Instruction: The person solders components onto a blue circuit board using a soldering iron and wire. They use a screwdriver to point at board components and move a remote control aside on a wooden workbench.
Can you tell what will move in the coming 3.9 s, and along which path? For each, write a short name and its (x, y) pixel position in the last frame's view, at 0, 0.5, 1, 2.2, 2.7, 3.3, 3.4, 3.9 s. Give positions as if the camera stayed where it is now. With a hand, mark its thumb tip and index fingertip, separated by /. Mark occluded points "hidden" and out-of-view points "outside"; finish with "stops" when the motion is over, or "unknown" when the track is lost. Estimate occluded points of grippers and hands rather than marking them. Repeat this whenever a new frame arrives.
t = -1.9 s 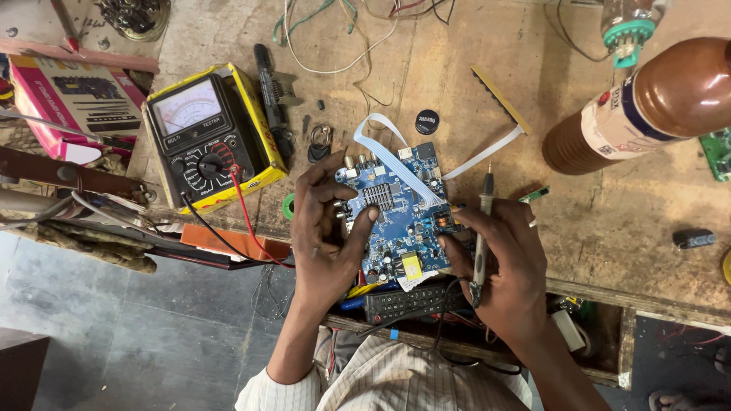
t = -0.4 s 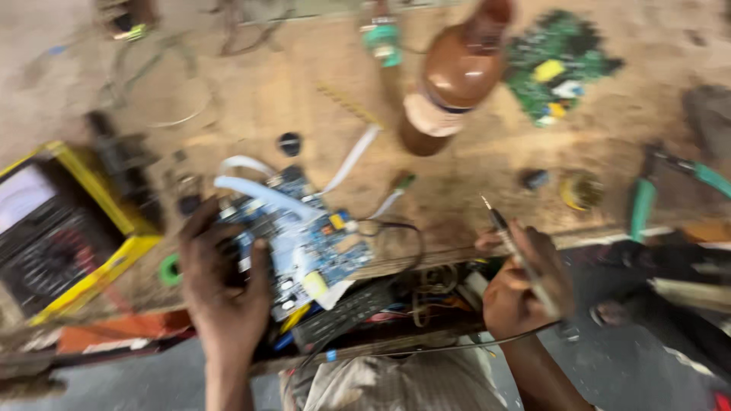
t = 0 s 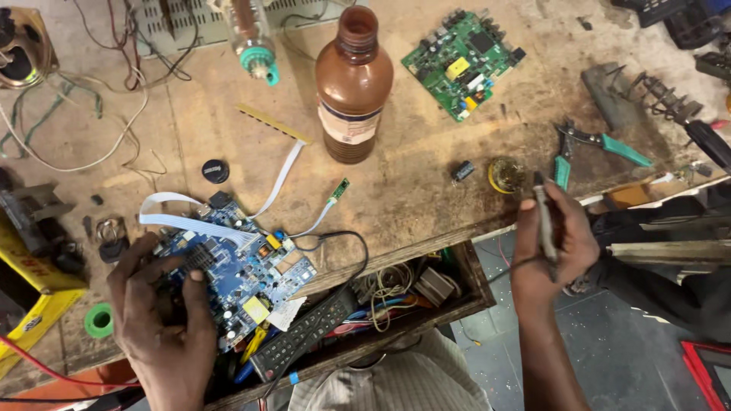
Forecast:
blue circuit board with ribbon cables: (234, 268) (234, 268) (234, 264) (245, 255) (243, 277) stops
slim grey soldering iron: (546, 226) (536, 225) (533, 221) (537, 227) (412, 271) (379, 277) stops
left hand: (191, 272)/(174, 266) (195, 273)/(166, 264) (191, 281)/(161, 278) (232, 287)/(234, 267) (222, 291)/(252, 267) (250, 273)/(253, 264) (245, 274)/(255, 260) (247, 280)/(259, 262)
right hand: (534, 201)/(550, 186) (523, 194)/(531, 184) (520, 190)/(525, 175) (511, 199)/(519, 188) (383, 264)/(390, 253) (349, 279)/(349, 261) stops

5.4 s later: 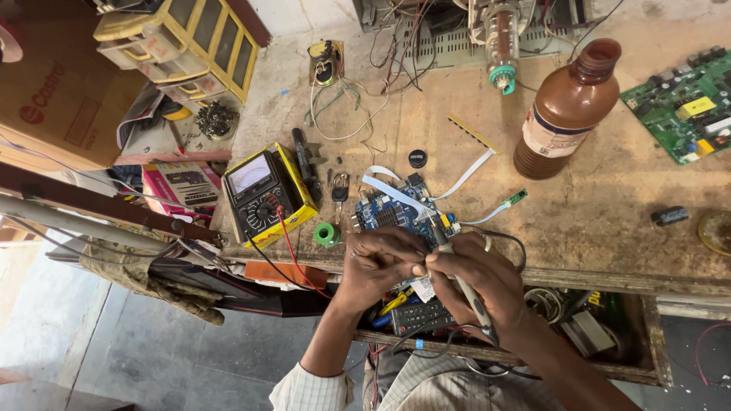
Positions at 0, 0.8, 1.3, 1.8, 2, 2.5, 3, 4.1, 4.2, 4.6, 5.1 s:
slim grey soldering iron: (463, 280) (469, 265) (469, 264) (475, 268) (484, 274) (464, 286) (461, 288) (469, 282) stops
tiny black electronic component: hidden (421, 253) (424, 251) (427, 243) (421, 240) (409, 232) stops
left hand: (421, 268)/(420, 259) (417, 258)/(415, 249) (422, 255)/(421, 246) (420, 247)/(420, 240) (409, 239)/(416, 238) (399, 234)/(410, 230) (398, 234)/(408, 232) (401, 235)/(412, 228) (401, 235)/(411, 229) stops
right hand: (429, 271)/(435, 256) (430, 263)/(442, 233) (434, 259)/(445, 234) (450, 265)/(452, 238) (466, 276)/(459, 237) (444, 281)/(441, 255) (437, 282)/(432, 261) (443, 278)/(438, 251) (443, 279)/(438, 252) (443, 278)/(439, 252) (449, 282)/(450, 254)

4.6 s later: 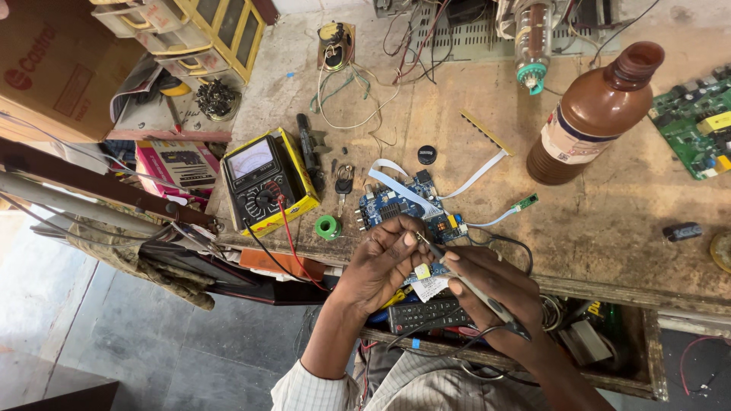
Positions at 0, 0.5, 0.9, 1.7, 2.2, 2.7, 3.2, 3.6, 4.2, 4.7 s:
slim grey soldering iron: (479, 289) (484, 287) (488, 278) (492, 273) (492, 273) (493, 274) (494, 274) (493, 274) (560, 299) (557, 299)
left hand: (410, 236)/(420, 232) (409, 233)/(416, 232) (406, 233)/(411, 231) (408, 234)/(414, 234) (410, 233)/(416, 233) (410, 233)/(416, 233) (410, 234)/(416, 232) (413, 238)/(419, 237) (422, 234)/(424, 228) (429, 243)/(447, 234)
right hand: (451, 284)/(450, 256) (458, 289)/(461, 259) (473, 283)/(471, 255) (480, 276)/(473, 251) (481, 278)/(475, 251) (480, 278)/(475, 251) (484, 279)/(480, 250) (481, 280)/(477, 252) (535, 287)/(533, 267) (536, 287)/(530, 267)

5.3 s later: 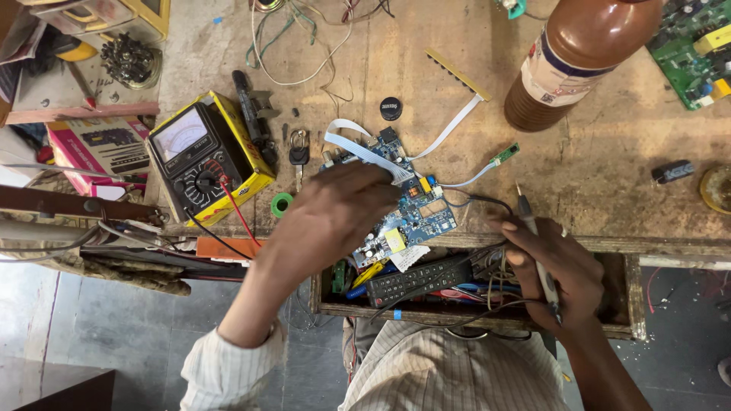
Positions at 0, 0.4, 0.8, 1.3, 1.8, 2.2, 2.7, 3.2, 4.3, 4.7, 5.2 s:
blue circuit board with ribbon cables: (397, 203) (397, 203) (410, 195) (442, 224) (450, 223) (457, 219) stops
slim grey soldering iron: (539, 253) (545, 298) (526, 327) (542, 366) (517, 349) (411, 246) (424, 248) (426, 251) (426, 254) (425, 254) (400, 250)
left hand: (386, 221)/(396, 195) (398, 262)/(402, 224) (426, 257)/(421, 237) (497, 273)/(477, 263) (492, 303)/(494, 282) (454, 245)/(454, 216) (462, 238)/(465, 209) (464, 238)/(467, 212) (463, 240)/(466, 213) (463, 241)/(466, 213) (451, 220)/(460, 196)
right hand: (516, 246)/(511, 221) (519, 287)/(526, 255) (503, 324)/(495, 293) (513, 354)/(509, 310) (484, 322)/(505, 304) (517, 226)/(518, 209) (492, 214)/(489, 198) (489, 214)/(485, 195) (488, 216)/(485, 199) (488, 216)/(484, 200) (492, 212)/(487, 196)

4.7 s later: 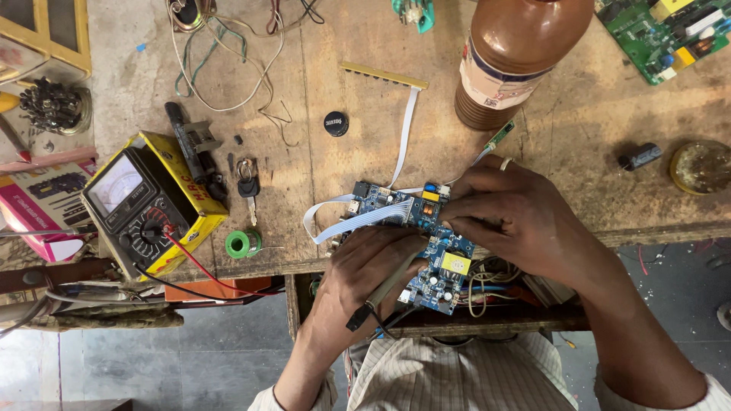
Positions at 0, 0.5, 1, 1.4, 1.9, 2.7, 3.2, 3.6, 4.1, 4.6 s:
blue circuit board with ribbon cables: (415, 242) (414, 241) (430, 244) (437, 243) (439, 245) (437, 246) (437, 245) (436, 244) (437, 244) (444, 248)
slim grey soldering iron: (385, 288) (357, 291) (395, 212) (401, 207) (409, 205) (407, 204) (408, 204) (412, 202) (422, 199) (428, 210)
left hand: (423, 267)/(422, 238) (407, 249)/(411, 223) (430, 221)/(422, 165) (437, 221)/(433, 176) (442, 223)/(441, 173) (441, 223)/(436, 167) (440, 222)/(437, 169) (438, 222)/(436, 168) (438, 221)/(442, 164) (447, 224)/(444, 173)
right hand: (451, 231)/(444, 214) (452, 226)/(444, 212) (470, 209)/(463, 196) (471, 208)/(464, 193) (472, 208)/(466, 195) (470, 210)/(464, 195) (469, 211)/(463, 196) (470, 209)/(463, 194) (471, 209)/(465, 194) outside

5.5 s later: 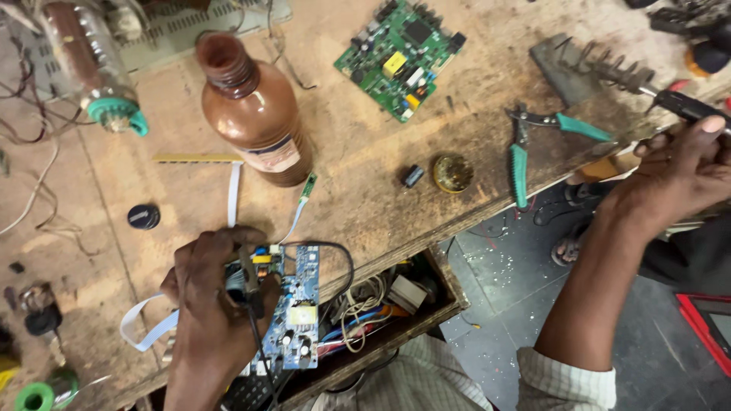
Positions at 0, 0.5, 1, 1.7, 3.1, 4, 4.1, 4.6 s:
black-handled soldering iron: (680, 105) (689, 99) (694, 91) (578, 183) (490, 220) (565, 170) (564, 169) (571, 168)
left hand: (273, 282)/(241, 235) (273, 283)/(253, 241) (273, 283)/(250, 241) (269, 285)/(261, 244) (269, 302)/(256, 245) stops
right hand: (706, 130)/(689, 133) outside/(724, 167) outside/(729, 166) (616, 189)/(616, 186) (529, 210)/(524, 213) (616, 162)/(600, 186) (615, 159)/(598, 186) (623, 165)/(602, 185)

